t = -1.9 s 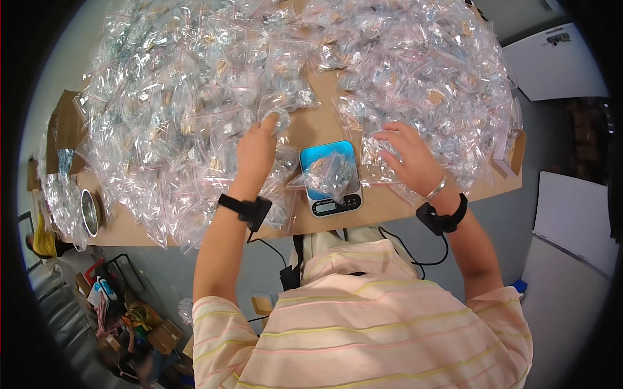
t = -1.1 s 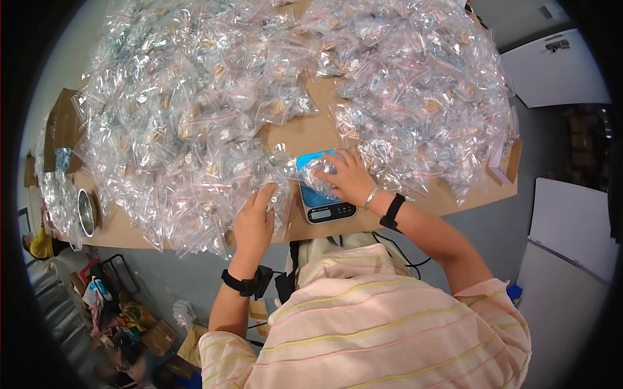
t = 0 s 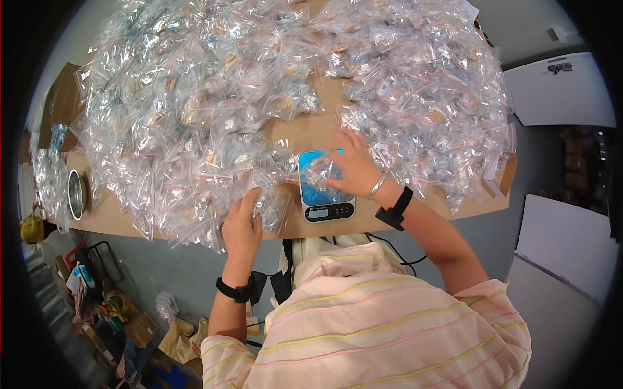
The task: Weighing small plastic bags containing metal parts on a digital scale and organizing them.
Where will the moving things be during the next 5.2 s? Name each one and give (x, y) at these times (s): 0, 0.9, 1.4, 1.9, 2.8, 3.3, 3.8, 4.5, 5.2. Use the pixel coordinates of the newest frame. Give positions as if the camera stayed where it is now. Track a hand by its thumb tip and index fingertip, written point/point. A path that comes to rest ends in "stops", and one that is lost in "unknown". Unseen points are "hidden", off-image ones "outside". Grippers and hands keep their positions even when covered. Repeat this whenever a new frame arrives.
clear zip bag of metal parts: (269, 207) (321, 184) (321, 184) (318, 185) hidden hidden hidden hidden hidden
clear zip bag of metal parts: hidden hidden (282, 48) (262, 204) (327, 184) (327, 184) (327, 183) (327, 181) (436, 22)
clear zip bag of metal parts: hidden hidden hidden hidden hidden hidden (312, 165) (299, 177) (325, 187)
left hand: (256, 218)/(258, 191) (306, 103)/(309, 72) (275, 69)/(276, 60) (246, 205)/(256, 192) (313, 118)/(308, 95) (304, 111)/(304, 103) (315, 179)/(293, 119) (294, 197)/(295, 174) (298, 132)/(290, 108)
right hand: (328, 181)/(321, 152) (448, 55)/(467, 33) (418, 156)/(420, 137) (329, 205)/(315, 181) (445, 80)/(466, 54) (420, 149)/(427, 122) (326, 177)/(314, 146) (345, 185)/(337, 168) (438, 31)/(450, 8)

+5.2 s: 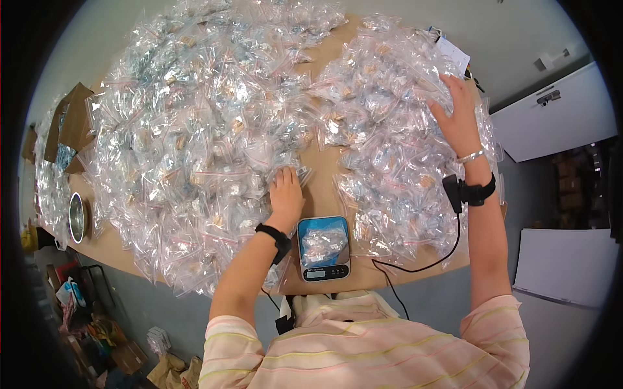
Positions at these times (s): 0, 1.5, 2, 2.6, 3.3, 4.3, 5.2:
clear zip bag of metal parts: (323, 246) (339, 236) hidden hidden hidden hidden hidden
clear zip bag of metal parts: (291, 174) (310, 246) (324, 240) (324, 240) (324, 240) (436, 123) hidden
clear zip bag of metal parts: hidden hidden hidden (311, 126) (289, 247) (332, 244) (321, 247)
left hand: (299, 194)/(292, 170) (306, 254)/(299, 241) (319, 189)/(310, 171) (288, 123)/(293, 118) (298, 260)/(275, 217) (325, 253)/(325, 229) (266, 264)/(261, 253)
right hand: (434, 101)/(445, 75) (348, 236)/(340, 227) (457, 97)/(477, 74) (387, 200)/(394, 167) (316, 260)/(297, 225) (447, 132)/(453, 112) (358, 226)/(353, 210)

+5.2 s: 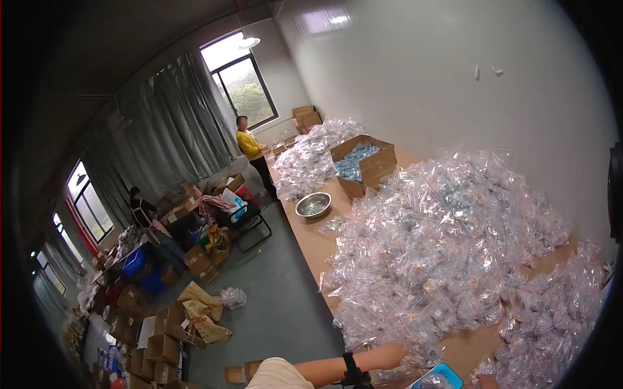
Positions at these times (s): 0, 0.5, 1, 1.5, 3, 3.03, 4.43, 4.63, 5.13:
clear zip bag of metal parts: hidden hidden hidden hidden hidden hidden (477, 363) (467, 361) (419, 366)
left hand: (398, 363)/(403, 355) (390, 368)/(394, 361) (399, 369)/(399, 367) (398, 373)/(399, 370) (423, 315)/(431, 292) (432, 319)/(440, 298) (465, 362)/(476, 350) (446, 378)/(456, 362) (407, 365)/(416, 350)
right hand: (468, 388)/(475, 378) (473, 385)/(478, 376) outside/(489, 385) outside/(488, 386) outside outside (451, 383)/(463, 368) (455, 375)/(471, 361) outside/(436, 378)

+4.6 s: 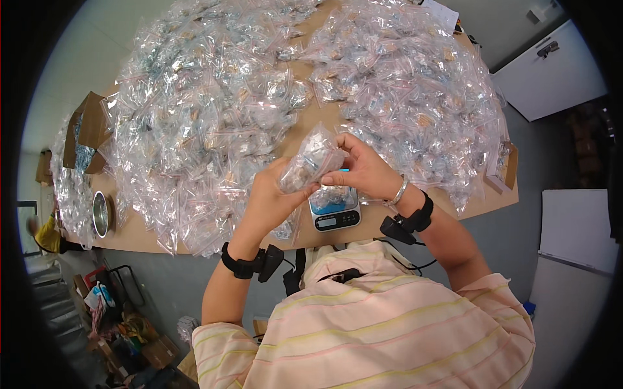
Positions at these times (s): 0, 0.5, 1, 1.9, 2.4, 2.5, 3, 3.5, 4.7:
clear zip bag of metal parts: (333, 196) (324, 194) (425, 54) hidden hidden hidden hidden hidden hidden
clear zip bag of metal parts: (311, 162) (289, 206) (332, 190) (329, 186) (329, 186) (329, 186) (325, 192) (365, 143) hidden
clear zip bag of metal parts: hidden hidden hidden (291, 68) (303, 118) (301, 130) (270, 203) (332, 203) (325, 181)
left hand: (321, 193)/(309, 169) (284, 213)/(272, 195) (322, 197)/(309, 179) (289, 71)/(288, 69) (291, 90)/(275, 77) (299, 118)/(254, 74) (269, 213)/(258, 192) (333, 201)/(325, 198) (296, 132)/(265, 92)
right hand: (325, 180)/(323, 151) (336, 204)/(324, 187) (450, 69)/(445, 51) (414, 90)/(413, 77) (318, 141)/(310, 113) (314, 147)/(308, 116) (327, 196)/(319, 164) (376, 158)/(372, 140) (316, 163)/(306, 137)

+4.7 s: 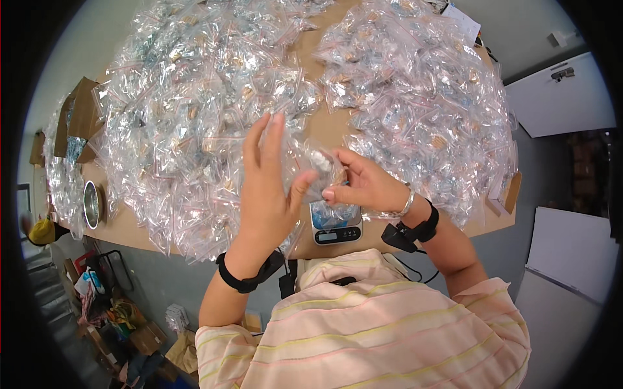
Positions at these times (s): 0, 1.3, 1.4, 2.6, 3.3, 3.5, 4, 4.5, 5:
clear zip bag of metal parts: (317, 169) (338, 203) (338, 203) (432, 115) hidden hidden hidden hidden hidden
clear zip bag of metal parts: hidden (288, 213) (286, 216) (337, 202) (332, 201) (332, 201) (332, 201) (328, 207) (379, 131)
clear zip bag of metal parts: hidden hidden hidden hidden hidden (301, 91) (309, 127) (254, 233) (337, 203)
left hand: (310, 165)/(277, 117) (302, 232)/(295, 208) (297, 235)/(291, 213) (332, 215)/(333, 200) (310, 117)/(311, 100) (305, 113)/(310, 96) (299, 122)/(298, 118) (241, 221)/(248, 212) (329, 221)/(331, 203)
right hand: (326, 195)/(315, 159) (449, 113)/(458, 94) (439, 123)/(447, 103) (438, 125)/(440, 103) (375, 91)/(371, 78) (391, 90)/(393, 77) (378, 127)/(375, 113) (344, 224)/(323, 195) (403, 143)/(400, 127)

